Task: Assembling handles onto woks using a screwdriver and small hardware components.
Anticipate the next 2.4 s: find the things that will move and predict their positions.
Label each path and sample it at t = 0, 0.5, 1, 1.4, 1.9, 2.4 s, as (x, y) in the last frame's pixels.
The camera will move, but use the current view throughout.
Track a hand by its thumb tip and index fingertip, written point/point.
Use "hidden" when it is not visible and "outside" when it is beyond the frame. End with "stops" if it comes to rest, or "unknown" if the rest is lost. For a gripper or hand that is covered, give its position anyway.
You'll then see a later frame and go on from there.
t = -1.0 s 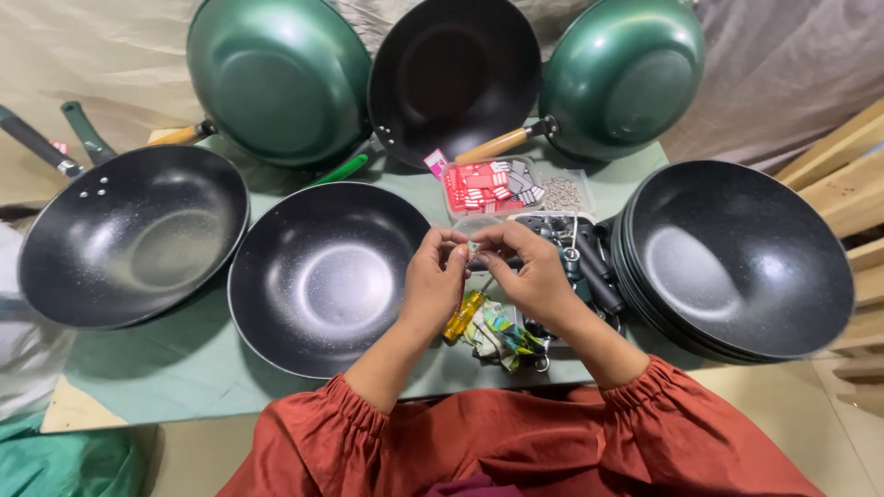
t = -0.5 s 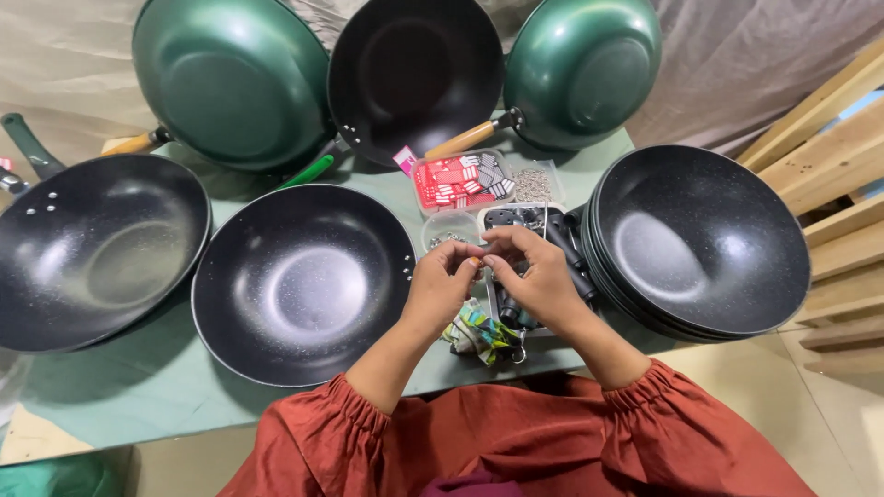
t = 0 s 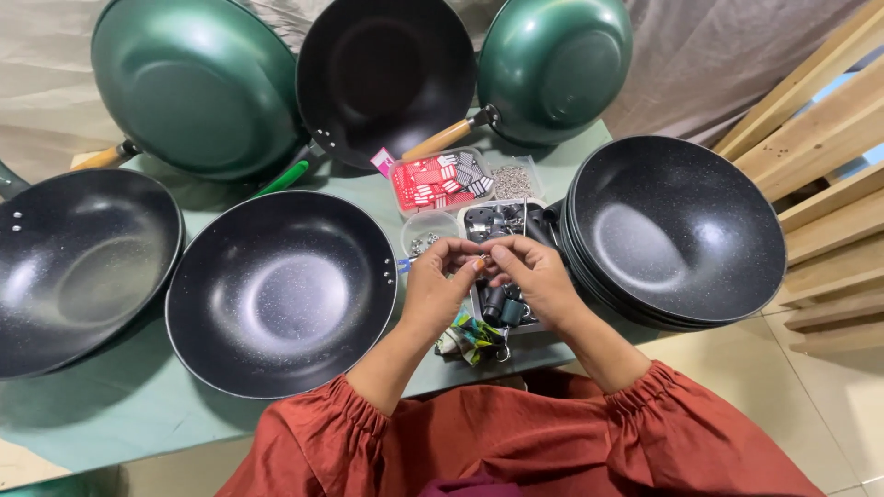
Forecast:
small silver metal bracket: (486, 260) (501, 262) (492, 275) (490, 275) (508, 265) (527, 256)
left hand: (481, 262)/(479, 247) (495, 266)/(495, 250) (486, 271)/(489, 257) (485, 270)/(488, 261) (485, 267)/(481, 259) (497, 233)/(503, 232)
right hand: (495, 245)/(483, 244) (505, 255)/(502, 252) (493, 281)/(495, 272) (492, 282)/(492, 272) (493, 272)/(488, 267) (535, 247)/(532, 246)

